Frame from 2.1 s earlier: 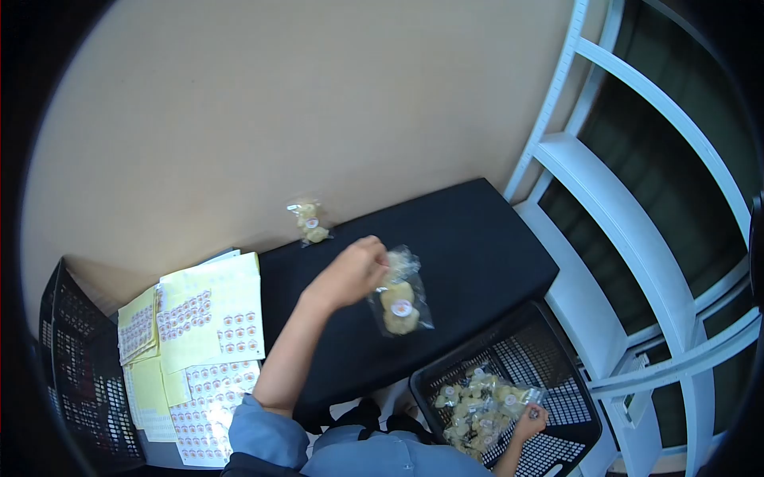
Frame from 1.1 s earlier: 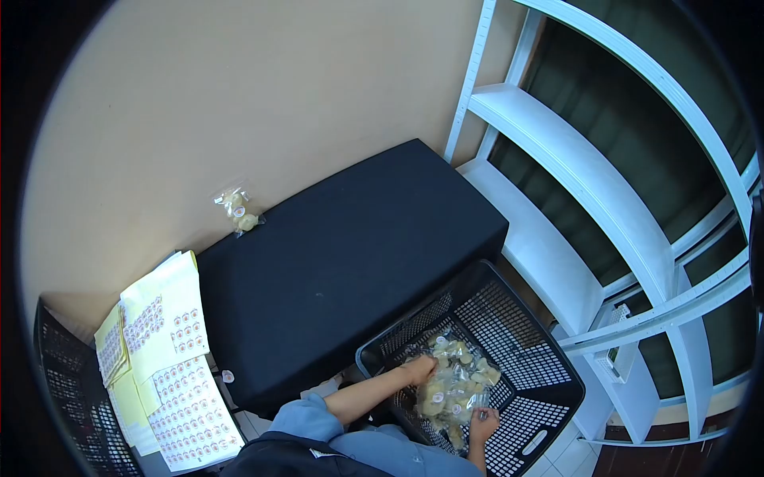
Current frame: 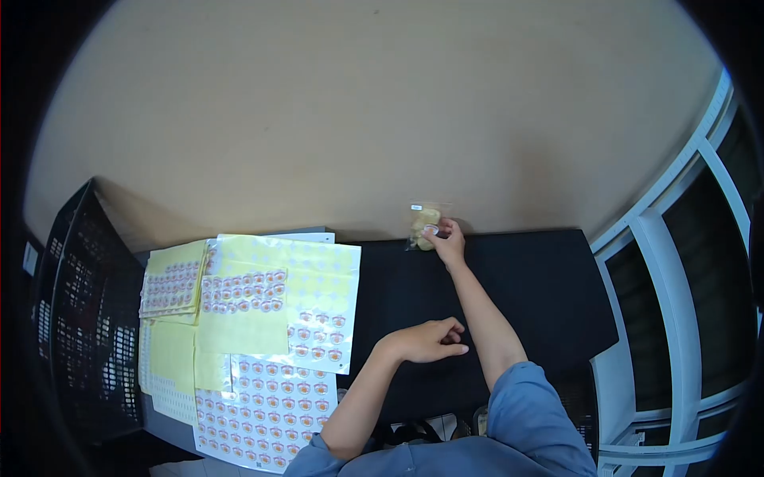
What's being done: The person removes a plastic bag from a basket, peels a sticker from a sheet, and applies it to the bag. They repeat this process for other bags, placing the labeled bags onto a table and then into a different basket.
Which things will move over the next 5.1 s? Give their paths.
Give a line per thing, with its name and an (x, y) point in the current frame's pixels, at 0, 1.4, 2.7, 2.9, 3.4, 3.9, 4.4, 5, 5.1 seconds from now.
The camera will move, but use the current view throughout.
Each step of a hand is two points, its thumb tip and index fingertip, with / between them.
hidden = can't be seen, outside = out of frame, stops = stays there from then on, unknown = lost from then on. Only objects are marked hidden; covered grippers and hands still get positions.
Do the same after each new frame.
clear plastic bag of yellowish crackers: (427, 228) (527, 451) hidden hidden hidden hidden hidden hidden hidden
clear plastic bag of yellowish crackers: hidden hidden (92, 401) (99, 402) (117, 404) (101, 410) hidden (104, 435) (108, 447)
left hand: (466, 350)/(460, 333) outside (133, 454)/(127, 443) (132, 455)/(128, 444) (126, 445)/(125, 434) (126, 443)/(125, 431) (136, 465)/(145, 456) (111, 433)/(98, 408) (107, 430)/(96, 407)
right hand: (423, 234)/(442, 222) (542, 434)/(546, 436) (81, 385)/(81, 384) (116, 402)/(117, 398) (129, 412)/(122, 406) (106, 407)/(104, 403) unknown

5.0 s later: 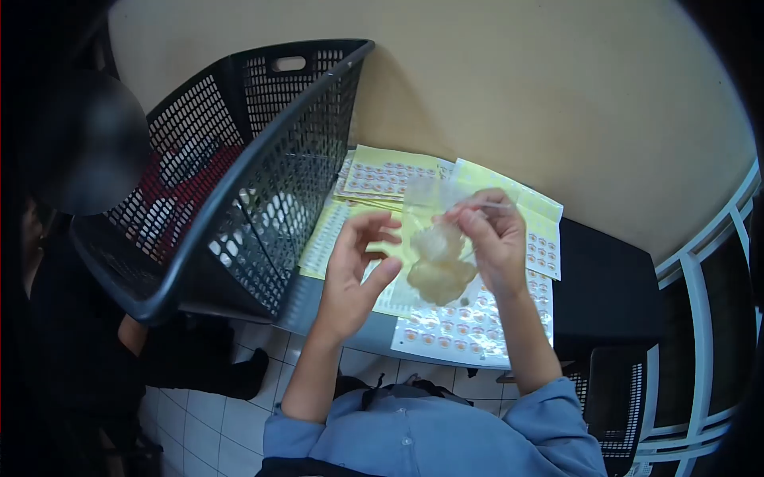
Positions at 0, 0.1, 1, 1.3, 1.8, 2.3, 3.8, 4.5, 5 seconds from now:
clear plastic bag of yellowish crackers: (439, 253) (452, 271) (416, 223) (403, 222) (408, 219) (432, 218) (441, 203) (420, 206) (400, 203)
left hand: (406, 268)/(393, 225) (442, 248)/(430, 213) (423, 201)/(409, 166) (412, 200)/(387, 154) (415, 200)/(384, 152) (429, 198)/(393, 152) (413, 194)/(358, 143) (417, 203)/(386, 162) (406, 206)/(363, 145)
right hand: (462, 214)/(467, 205) (466, 234)/(472, 224) (430, 205)/(432, 199) (418, 204)/(423, 200) (426, 202)/(430, 197) (450, 201)/(450, 197) (482, 197)/(482, 196) (434, 203)/(437, 199) unknown

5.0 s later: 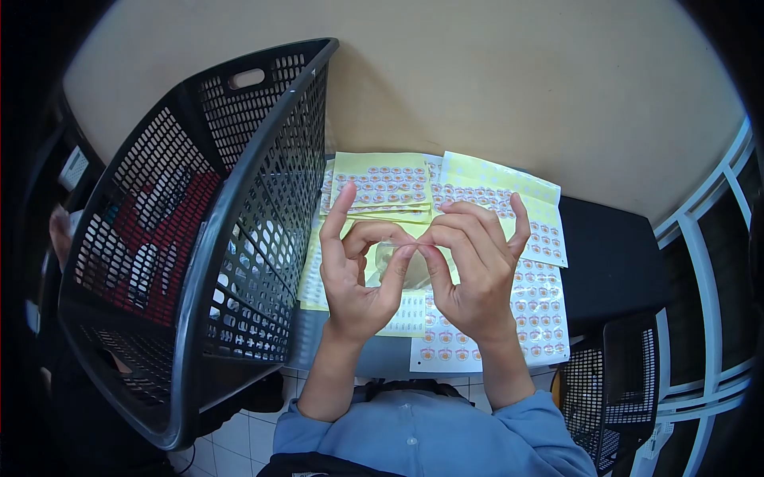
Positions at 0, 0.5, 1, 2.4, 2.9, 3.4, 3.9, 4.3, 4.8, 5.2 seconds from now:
clear plastic bag of yellowish crackers: (412, 266) (421, 276) (358, 322) hidden (378, 318) (393, 292) (395, 295) (402, 303) (433, 304) (407, 299)
small white rectangular label: hidden hidden hidden (386, 291) (422, 262) (409, 277) (390, 271) (391, 270) (414, 285) (369, 273)
left hand: (411, 248)/(350, 187) (396, 241)/(354, 186) (333, 267)/(342, 273) unknown

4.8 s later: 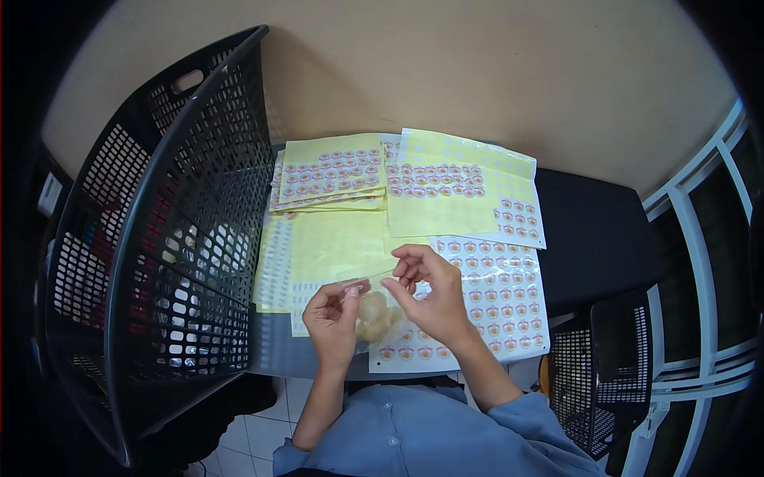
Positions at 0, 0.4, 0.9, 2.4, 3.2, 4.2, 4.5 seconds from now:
clear plastic bag of yellowish crackers: (376, 308) (356, 298) (357, 295) (351, 278) (339, 261) (344, 257) (335, 249)
small white rectangular label: (353, 287) (310, 275) (313, 277) (317, 241) (303, 222) (312, 223) (301, 217)
round pink and orange logo sticker: (446, 192) (446, 192) (448, 189) (436, 173) (398, 244) (364, 263) (356, 256)
left hand: (349, 289)/(354, 285) (301, 276)/(310, 272) (300, 280)/(311, 275) (305, 242)/(320, 238) (361, 282)/(341, 239) (355, 279)/(346, 239) (354, 267)/(347, 234)
right hand: (391, 276)/(398, 253) (464, 203)/(464, 192) (452, 187)/(452, 184) (444, 176)/(441, 173) (395, 260)/(392, 246) (373, 288)/(368, 276) (371, 296)/(361, 271)

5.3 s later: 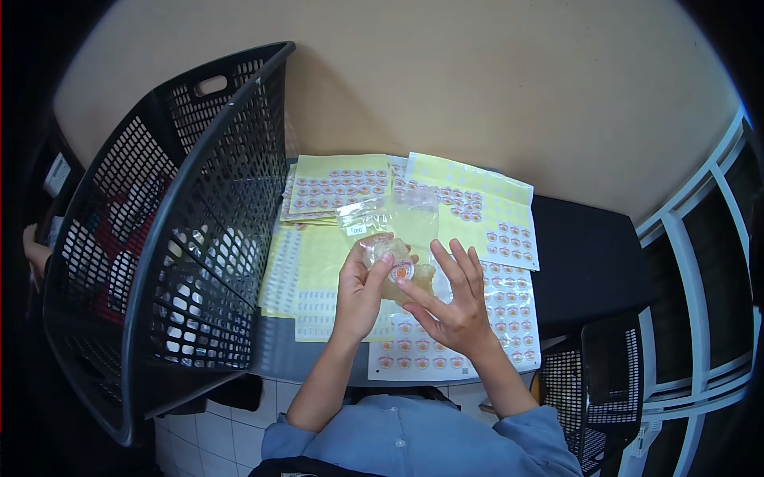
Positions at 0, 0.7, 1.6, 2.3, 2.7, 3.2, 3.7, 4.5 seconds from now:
clear plastic bag of yellowish crackers: (394, 250) (510, 245) (542, 187) (541, 181) stops
small white rectangular label: (356, 230) (517, 213) (543, 169) stops
round pink and orange logo sticker: (401, 273) (493, 265) (541, 196) hidden hidden hidden hidden hidden
left hand: (388, 256)/(390, 238) (500, 257)/(485, 234) (331, 331)/(304, 315) (319, 354)/(299, 345) (321, 372)/(307, 360) (197, 407)/(188, 398) (168, 398)/(160, 392) (178, 392)/(170, 384)
right hand: (410, 305)/(400, 284) (504, 294)/(505, 265) (540, 208)/(542, 198) (553, 207)/(563, 195) (598, 152)/(609, 150) (151, 58)/(147, 44) (129, 209)/(127, 192) (183, 254)/(169, 216)

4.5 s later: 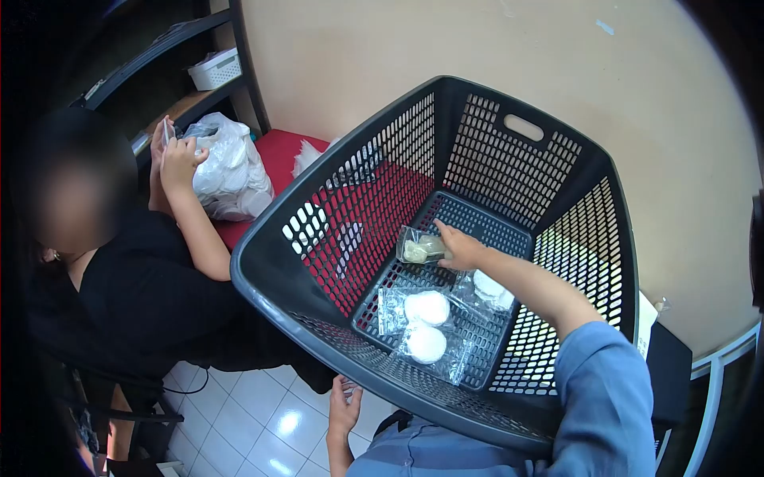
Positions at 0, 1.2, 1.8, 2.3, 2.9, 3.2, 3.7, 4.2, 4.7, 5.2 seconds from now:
clear plastic bag of yellowish crackers: (424, 248) (628, 352) (642, 377) (642, 370) (633, 368) (630, 369) (629, 372) (631, 377) stops
left hand: (360, 389)/(348, 376) (609, 400)/(608, 377) (648, 368)/(647, 363) (644, 359)/(644, 357) (636, 351)/(634, 340) (634, 353)/(632, 338) (634, 356)/(634, 354) (637, 361)/(637, 359) (637, 361)/(639, 357) (641, 361)/(650, 343)
right hand: (443, 264)/(439, 219) (623, 376)/(642, 353) (649, 376)/(657, 360) (649, 362)/(650, 353) (645, 357)/(648, 342) (637, 359)/(636, 354) (640, 359)/(640, 353) stops

